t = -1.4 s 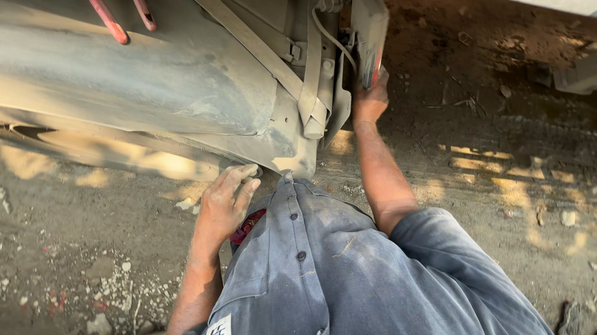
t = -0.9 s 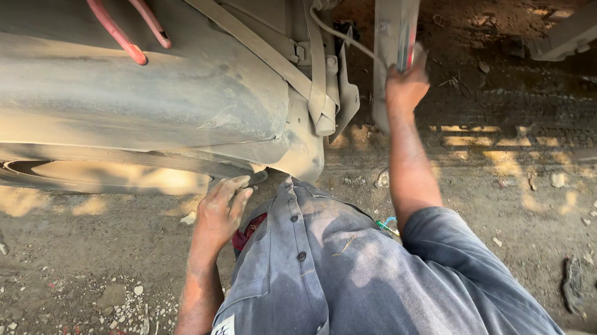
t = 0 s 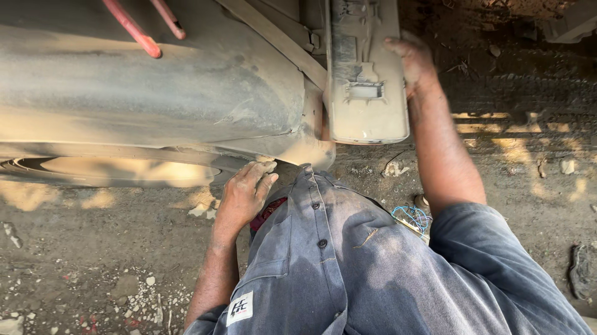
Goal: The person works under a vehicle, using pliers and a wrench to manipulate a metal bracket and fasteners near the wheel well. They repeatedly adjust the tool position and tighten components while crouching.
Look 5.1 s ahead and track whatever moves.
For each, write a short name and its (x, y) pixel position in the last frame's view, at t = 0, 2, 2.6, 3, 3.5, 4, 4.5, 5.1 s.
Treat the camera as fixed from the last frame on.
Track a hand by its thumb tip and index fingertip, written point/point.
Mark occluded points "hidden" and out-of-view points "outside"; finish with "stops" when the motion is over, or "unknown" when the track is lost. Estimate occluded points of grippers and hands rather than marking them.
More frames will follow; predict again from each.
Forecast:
dusty rectangular tail light housing: (366, 65) (348, 80) (348, 85) (345, 83) (348, 86) (347, 90) (350, 82) (346, 85)
left hand: (275, 177)/(273, 164) (125, 84)/(114, 76) (327, 98)/(314, 81) (328, 115)/(305, 91) (324, 110)/(305, 83) (344, 98)/(304, 74) (346, 99)/(307, 68) (359, 89)/(356, 83)
right hand: (385, 41)/(391, 27) (444, 104)/(454, 92) (363, 100)/(364, 83) (351, 109)/(356, 87) (371, 97)/(380, 70) (356, 98)/(362, 69) (360, 95)/(362, 76) (369, 98)/(368, 77)

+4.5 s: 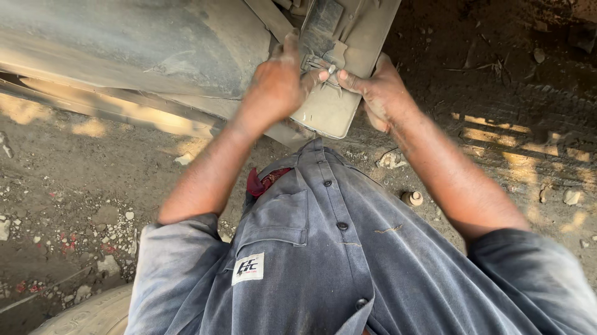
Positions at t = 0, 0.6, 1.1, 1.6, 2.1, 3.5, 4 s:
dusty rectangular tail light housing: (341, 58) (336, 61) (336, 65) (335, 59) (339, 58) (349, 29) (317, 60)
left hand: (323, 77)/(289, 32) (338, 68)/(336, 61) (339, 78)/(336, 67) (302, 70)/(282, 29) (304, 82)/(287, 41) (324, 56)/(303, 42) (300, 65)/(275, 55)
right hand: (338, 76)/(352, 54) (350, 81)/(358, 57) (349, 82)/(358, 60) (348, 75)/(376, 44) (320, 65)/(332, 46) (329, 80)/(332, 50) (334, 72)/(367, 53)

